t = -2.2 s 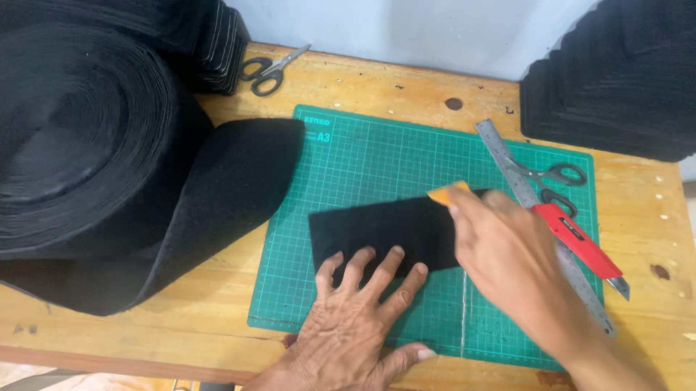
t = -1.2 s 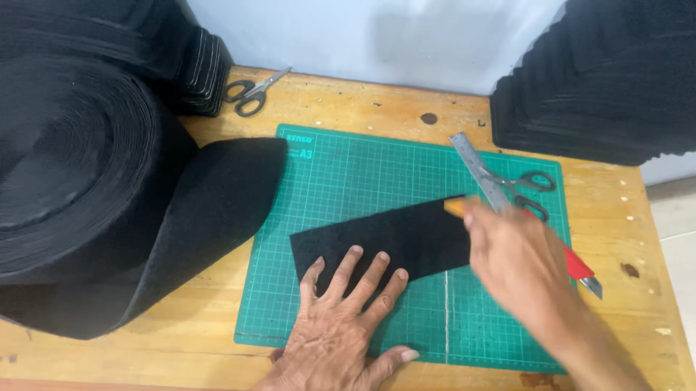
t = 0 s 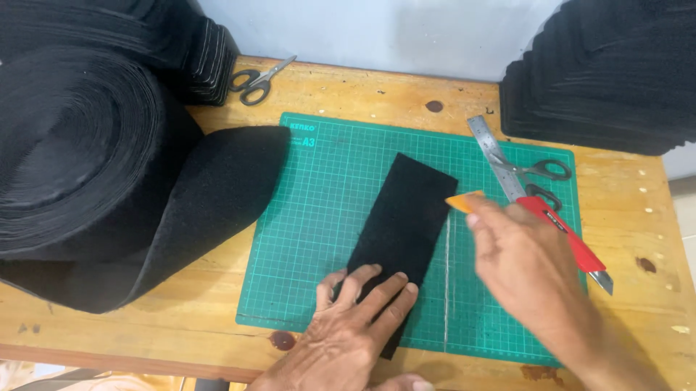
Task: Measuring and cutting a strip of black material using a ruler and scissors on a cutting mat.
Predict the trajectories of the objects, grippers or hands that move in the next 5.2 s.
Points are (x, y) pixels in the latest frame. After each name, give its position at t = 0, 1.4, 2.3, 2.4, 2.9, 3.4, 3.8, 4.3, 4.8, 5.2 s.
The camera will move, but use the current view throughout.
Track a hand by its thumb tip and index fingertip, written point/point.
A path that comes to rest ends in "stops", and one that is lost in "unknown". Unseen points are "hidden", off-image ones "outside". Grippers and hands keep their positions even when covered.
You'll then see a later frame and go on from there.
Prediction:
black rectangular strip of material: (399, 245) (402, 252) (400, 254) (403, 249) (404, 255) (405, 237) (429, 256) (419, 249) (400, 241) (385, 238)
orange plastic scraper: (462, 201) (428, 152) (434, 154) (440, 154) (461, 159) (487, 178) (434, 239) (400, 202) (372, 201) (348, 183)
left hand: (423, 383)/(413, 286) (411, 378)/(404, 292) (406, 374)/(403, 295) (410, 376)/(405, 287) (390, 300)/(393, 246) (403, 321)/(384, 238) (437, 357)/(416, 270) (415, 351)/(390, 266) (412, 347)/(389, 267) (410, 346)/(389, 266)
right hand: (480, 223)/(463, 198) (442, 171)/(440, 160) (451, 169)/(445, 169) (462, 167)/(447, 162) (470, 169)/(461, 157) (496, 194)/(486, 166) (445, 252)/(432, 229) (431, 220)/(421, 209) (412, 221)/(400, 213) (395, 209)/(384, 195)

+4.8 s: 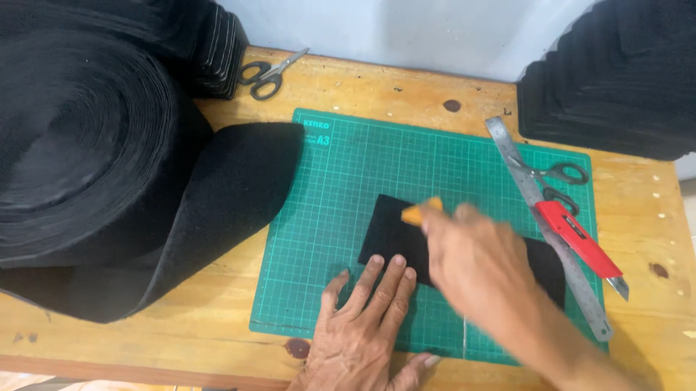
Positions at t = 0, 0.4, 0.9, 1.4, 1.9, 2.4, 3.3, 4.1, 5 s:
black rectangular strip of material: (422, 245) (405, 241) (444, 267) (451, 254) (432, 238) (449, 215) (409, 177) (396, 167) (428, 114)
orange plastic scraper: (420, 212) (396, 192) (383, 176) (614, 206) (692, 234) stops
black-handled scissors: (546, 180) (546, 180) (546, 180) (546, 180) (546, 180) (546, 180) (551, 175) (499, 187) (513, 197)
red utility knife: (581, 242) (581, 242) (581, 242) (581, 242) (581, 242) (581, 242) (581, 242) (619, 249) (613, 250)
left hand: (435, 354)/(410, 272) (433, 353)/(410, 271) (431, 350)/(412, 271) (406, 301)/(392, 249) (381, 257)/(378, 192) (446, 238)/(435, 252) (419, 197)/(402, 156) (406, 182)/(395, 160) (448, 132)/(439, 95)
right hand: (432, 224)/(417, 215) (415, 211)/(401, 196) (399, 182)/(385, 178) (633, 218)/(624, 205) (442, 294)/(471, 222) (496, 232)/(471, 213) (562, 202)/(571, 176) (483, 217)/(500, 181) (507, 220)/(483, 231)

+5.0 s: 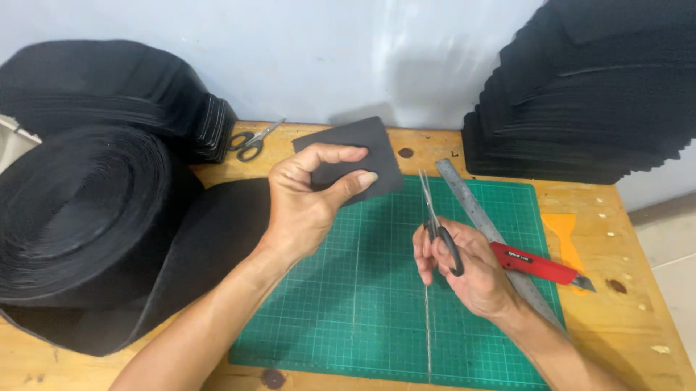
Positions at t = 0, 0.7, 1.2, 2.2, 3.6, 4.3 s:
black rectangular strip of material: (353, 163) (360, 170) (362, 172) (368, 182) (378, 189) (381, 193)
black-handled scissors: (434, 223) (422, 227) (422, 229) (424, 229) (433, 227) (432, 229)
left hand: (372, 175)/(360, 149) (378, 180)/(369, 155) (379, 184)/(370, 159) (385, 192)/(377, 167) (390, 197)/(385, 174) (393, 202)/(389, 176)
right hand: (432, 242)/(423, 255) (418, 248)/(419, 263) (416, 250)/(418, 262) (418, 250)/(423, 264) (425, 248)/(428, 260) (429, 246)/(429, 262)

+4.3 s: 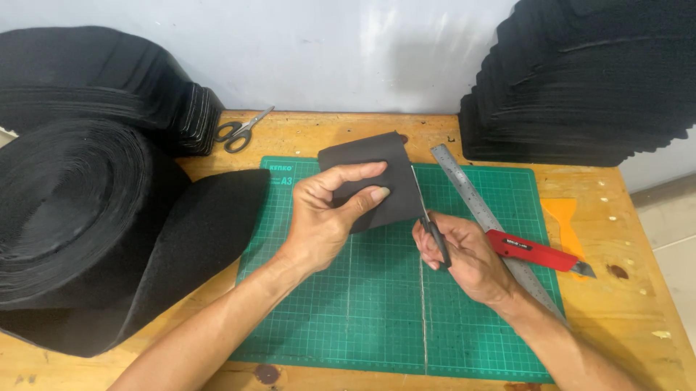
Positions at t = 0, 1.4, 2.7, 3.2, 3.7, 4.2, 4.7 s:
black rectangular strip of material: (372, 182) (367, 178) (367, 187) (370, 195) (377, 199) (381, 207) (385, 208)
left hand: (384, 192)/(380, 165) (379, 187)/(373, 161) (360, 168)/(345, 136) (372, 178)/(359, 149) (374, 180)/(361, 151) (381, 191)/(369, 160) (382, 194)/(371, 162)
right hand: (423, 237)/(424, 253) (420, 243)/(426, 260) (426, 245)/(419, 257) (416, 250)/(419, 260) (417, 248)/(423, 256) (420, 246)/(425, 254) (424, 248)/(425, 253)

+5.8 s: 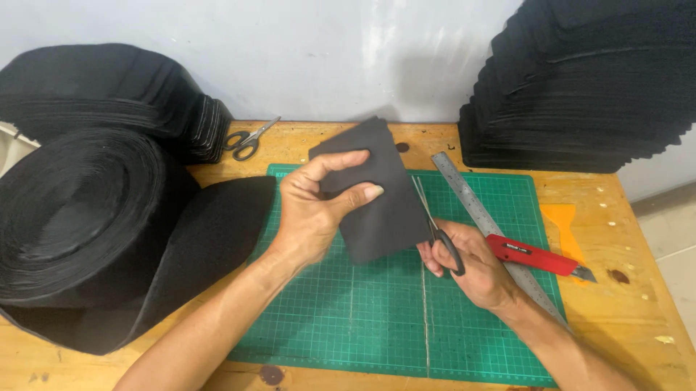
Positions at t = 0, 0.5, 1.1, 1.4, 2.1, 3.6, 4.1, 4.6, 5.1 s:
black rectangular strip of material: (378, 202) (378, 204) (385, 222) (365, 194) (369, 202) (380, 195) (387, 202) (376, 188) (377, 188)
black-handled scissors: (434, 227) (428, 229) (444, 219) (447, 219) (428, 232) stops
left hand: (376, 190)/(362, 152) (377, 190)/(362, 154) (391, 206)/(375, 168) (368, 183)/(356, 157) (378, 190)/(365, 159) (388, 205)/(377, 170) (393, 209)/(384, 173) (383, 199)/(372, 163) (384, 199)/(372, 165)
right hand: (430, 243)/(428, 258) (419, 244)/(426, 261) (419, 247)/(434, 230) (451, 246)/(433, 241) (420, 251)/(423, 260) (420, 245)/(421, 259) (420, 241)/(400, 239) (428, 239)/(426, 256) (419, 247)/(426, 266)

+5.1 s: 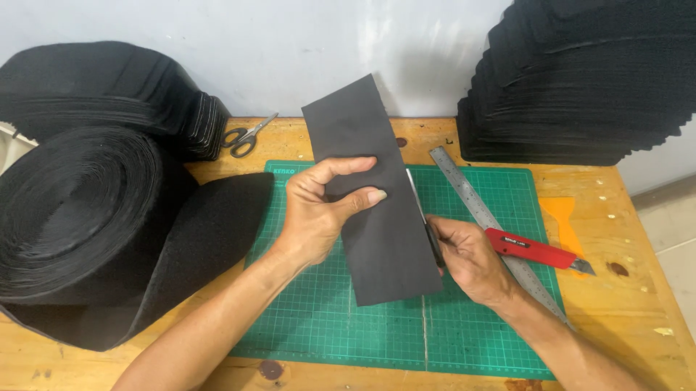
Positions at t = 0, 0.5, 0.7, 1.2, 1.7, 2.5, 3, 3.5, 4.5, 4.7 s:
black rectangular strip of material: (374, 182) (374, 183) (373, 182) (371, 183) (367, 202) (376, 211) (370, 206) (381, 218) (386, 222) (385, 214)
black-handled scissors: (427, 225) (427, 224) (429, 225) (448, 208) (436, 216) (425, 229) (437, 216) (427, 228) (427, 222) (427, 222)
left hand: (381, 194)/(369, 159) (382, 195)/(370, 161) (381, 193)/(369, 160) (378, 193)/(366, 159) (363, 181)/(351, 151) (379, 192)/(367, 163) (375, 186)/(362, 157) (382, 198)/(370, 168) (390, 205)/(380, 173) (382, 193)/(371, 163)
right hand: (417, 241)/(424, 260) (417, 243)/(425, 259) (423, 243)/(426, 257) (436, 219)/(428, 237) (425, 242)/(430, 243) (415, 241)/(418, 255) (433, 229)/(425, 246) (414, 237)/(397, 239) (414, 234)/(414, 251) (419, 234)/(415, 248)

